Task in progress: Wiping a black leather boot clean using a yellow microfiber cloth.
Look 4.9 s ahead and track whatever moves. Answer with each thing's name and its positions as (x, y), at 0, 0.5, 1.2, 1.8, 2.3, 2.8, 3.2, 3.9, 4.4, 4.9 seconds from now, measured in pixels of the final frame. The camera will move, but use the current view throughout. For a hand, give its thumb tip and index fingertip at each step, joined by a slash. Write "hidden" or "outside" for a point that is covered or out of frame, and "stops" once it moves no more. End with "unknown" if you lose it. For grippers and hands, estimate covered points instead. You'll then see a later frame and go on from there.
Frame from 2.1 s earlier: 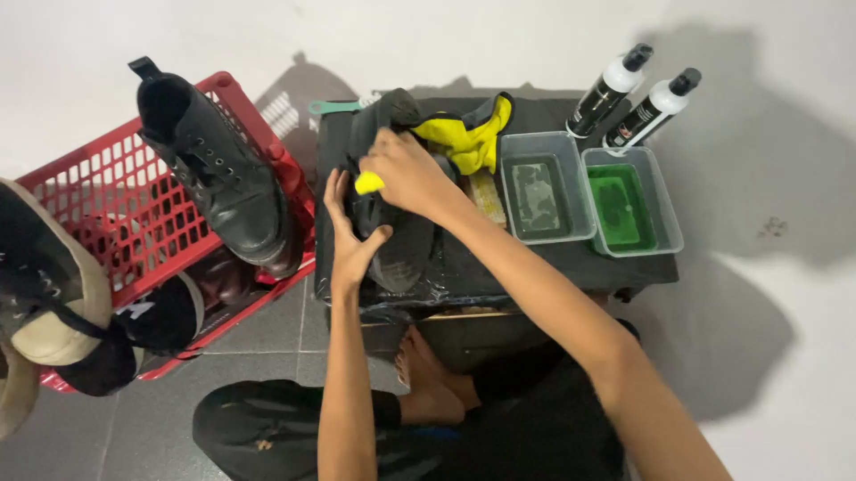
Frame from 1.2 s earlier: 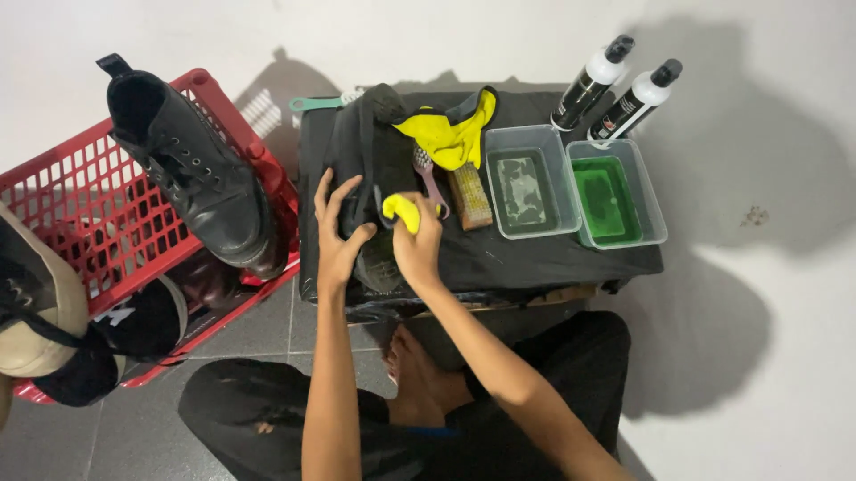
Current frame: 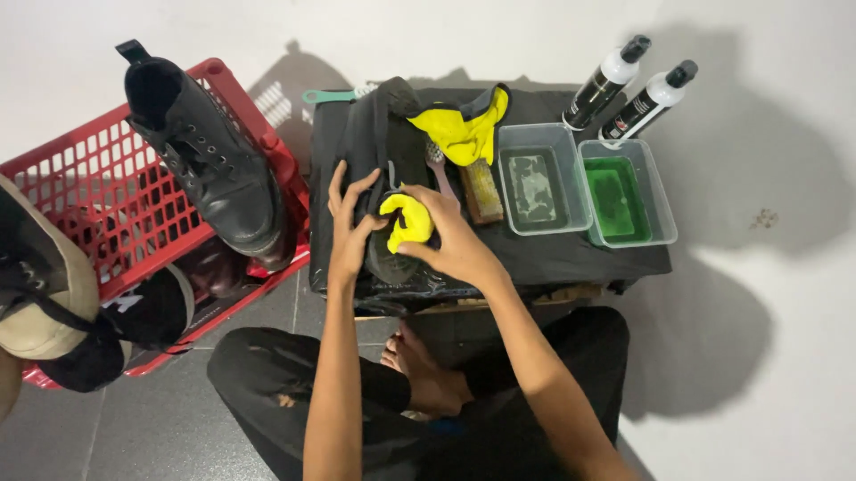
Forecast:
yellow and grey microfiber cloth: (408, 219) (412, 220) (431, 184) (425, 160) (429, 148) (412, 178) (415, 173) (407, 191) (406, 195) (409, 181)
right hand: (395, 251)/(405, 193) (386, 239)/(415, 208) (422, 165)/(443, 144) (414, 168)/(440, 135) (459, 143)/(452, 112) (424, 203)/(425, 213) (408, 211)/(407, 208) (395, 254)/(401, 260) (394, 266)/(408, 280) (423, 227)/(417, 232)

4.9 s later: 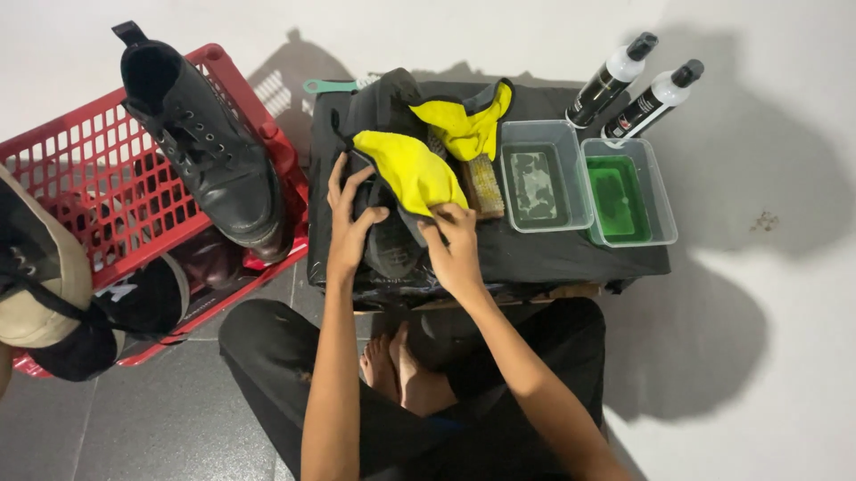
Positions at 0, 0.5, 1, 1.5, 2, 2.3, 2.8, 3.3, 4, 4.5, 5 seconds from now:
yellow and grey microfiber cloth: (409, 174) (406, 169) (410, 153) (409, 155) (408, 142) (411, 171) (411, 162) (415, 143) (409, 160) (410, 173) (410, 180)
left hand: (387, 211)/(374, 164) (387, 210)/(371, 170) (372, 195)/(376, 167) (366, 192)/(376, 167) (387, 199)/(378, 164) stops
right hand: (423, 220)/(417, 226) (396, 229)/(411, 252) (381, 187)/(390, 173) (408, 209)/(416, 236) (407, 179)/(418, 214) (406, 224)/(417, 253) (420, 211)/(447, 230) (432, 188)/(467, 207) (426, 212)/(421, 210) (426, 232)/(431, 242) (426, 245)/(422, 239)

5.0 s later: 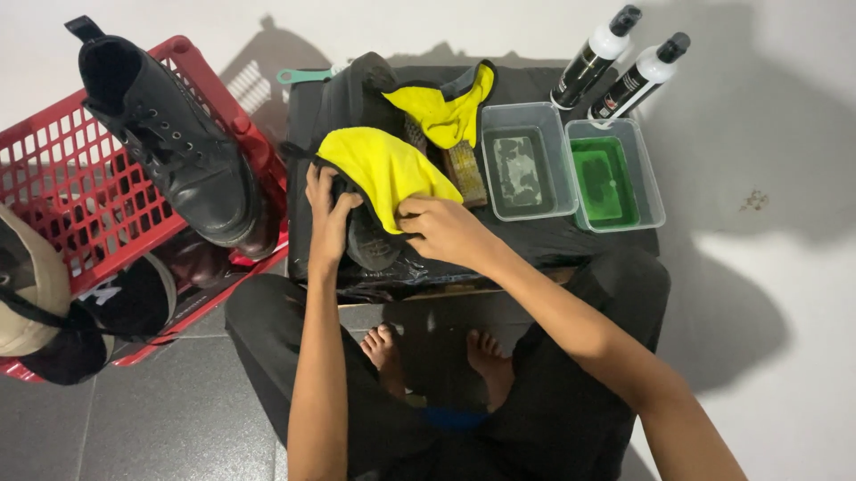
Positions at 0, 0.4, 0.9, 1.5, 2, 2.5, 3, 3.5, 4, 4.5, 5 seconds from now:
yellow and grey microfiber cloth: (384, 171) (384, 171) (382, 147) (382, 149) (383, 153) (377, 120) (379, 128) (377, 138) stops
left hand: (360, 195)/(345, 170) (359, 191)/(339, 160) (358, 195)/(349, 158) (362, 195)/(348, 170) (357, 185)/(338, 169) (363, 190)/(350, 156) (362, 190)/(350, 158) (328, 178)/(344, 162) stops
right hand: (404, 237)/(400, 231) (414, 232)/(402, 227) (397, 191)/(396, 198) (376, 203)/(388, 205) (388, 197)/(389, 217) (377, 158)/(383, 167) (375, 163)/(366, 153) (364, 195)/(369, 184) (378, 180)/(386, 174) (384, 198)/(391, 187) (382, 194)/(384, 182)

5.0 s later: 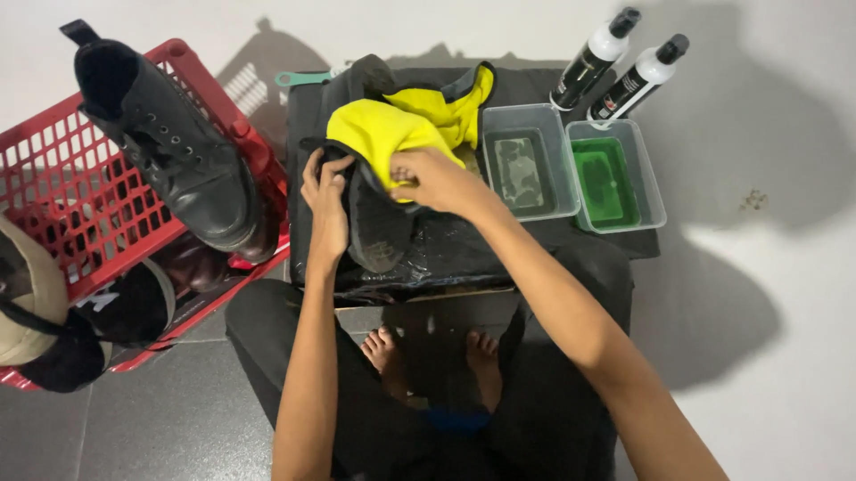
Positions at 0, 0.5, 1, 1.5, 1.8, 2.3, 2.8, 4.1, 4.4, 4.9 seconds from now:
yellow and grey microfiber cloth: (385, 138) (391, 130) (387, 127) (381, 131) (384, 134) (397, 125) (388, 142) (393, 159) (397, 135) (385, 134)
left hand: (338, 179)/(352, 158) (343, 180)/(354, 154) (347, 178)/(354, 156) (350, 176)/(354, 157) (350, 178)/(354, 157) (351, 177)/(354, 156) (360, 178)/(351, 158) (350, 181)/(332, 154) (366, 183)/(356, 158) (372, 185)/(354, 156)
right hand: (387, 196)/(388, 184) (394, 149)/(390, 154) (403, 156)/(394, 153) (390, 175)/(383, 171) (399, 175)/(388, 167) (396, 130)/(395, 109) (385, 196)/(378, 190) (391, 217)/(380, 213) (398, 188)/(381, 165) (395, 183)/(383, 161)

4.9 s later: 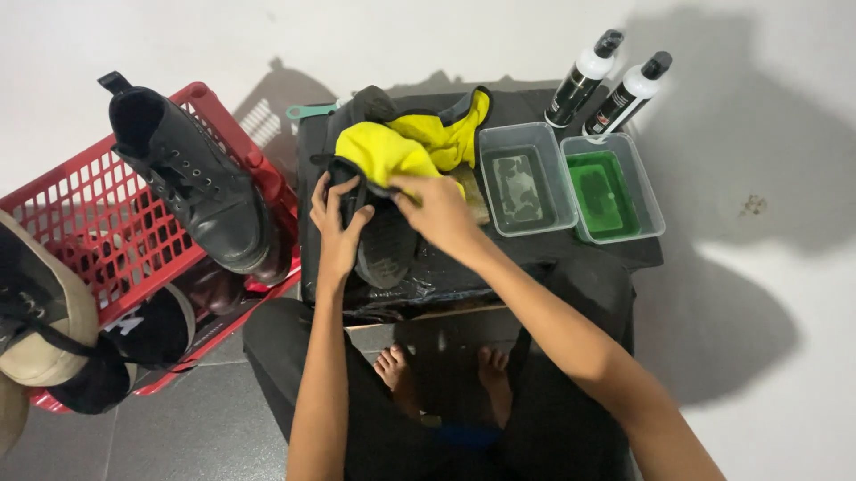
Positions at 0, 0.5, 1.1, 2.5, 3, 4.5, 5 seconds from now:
left hand: (374, 205)/(357, 180) (374, 206)/(358, 178) (374, 207)/(357, 182) (371, 204)/(357, 177) (371, 204)/(356, 180) (316, 202)/(312, 172) (311, 204)/(302, 173)
right hand: (396, 202)/(384, 183) (407, 206)/(401, 188) (393, 214)/(389, 203) (407, 176)/(407, 157) (397, 215)/(385, 203) (361, 212)/(353, 197) (360, 190)/(353, 179)

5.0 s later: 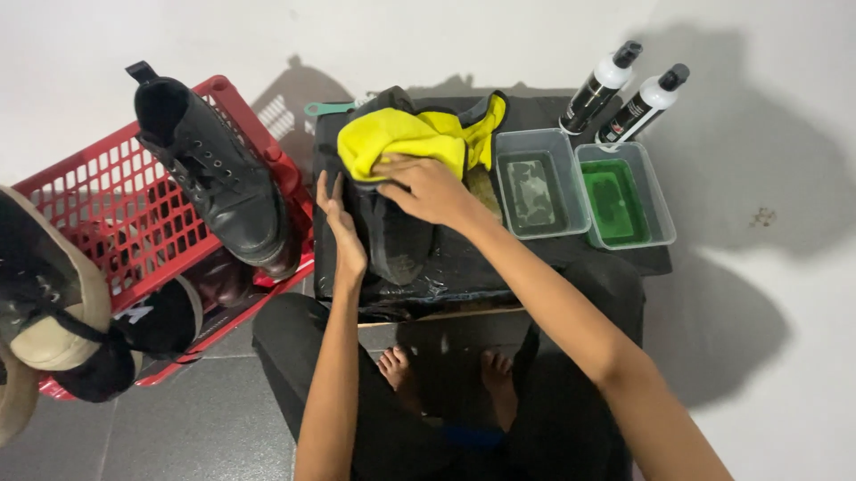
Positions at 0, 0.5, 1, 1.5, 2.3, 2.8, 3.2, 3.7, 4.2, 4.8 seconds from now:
yellow and grey microfiber cloth: (396, 144) (407, 139) (409, 181) (402, 182) (412, 187) (407, 180) (410, 191) (408, 179) (415, 216) (461, 169)
left hand: (329, 198)/(320, 167) (386, 202)/(342, 167) (386, 207)/(346, 174) (385, 217)/(351, 168) (392, 226)/(379, 176) (392, 226)/(379, 180) (387, 219)/(376, 180) (389, 226)/(380, 186) (389, 219)/(373, 176) (394, 226)/(382, 168)
right hand: (377, 186)/(370, 175) (395, 180)/(380, 145) (393, 240)/(427, 263) (376, 214)/(379, 152) (393, 194)/(404, 162) (393, 170)/(398, 147) (388, 191)/(387, 168) (395, 179)/(407, 167) (384, 210)/(406, 241) (464, 125)/(467, 152)

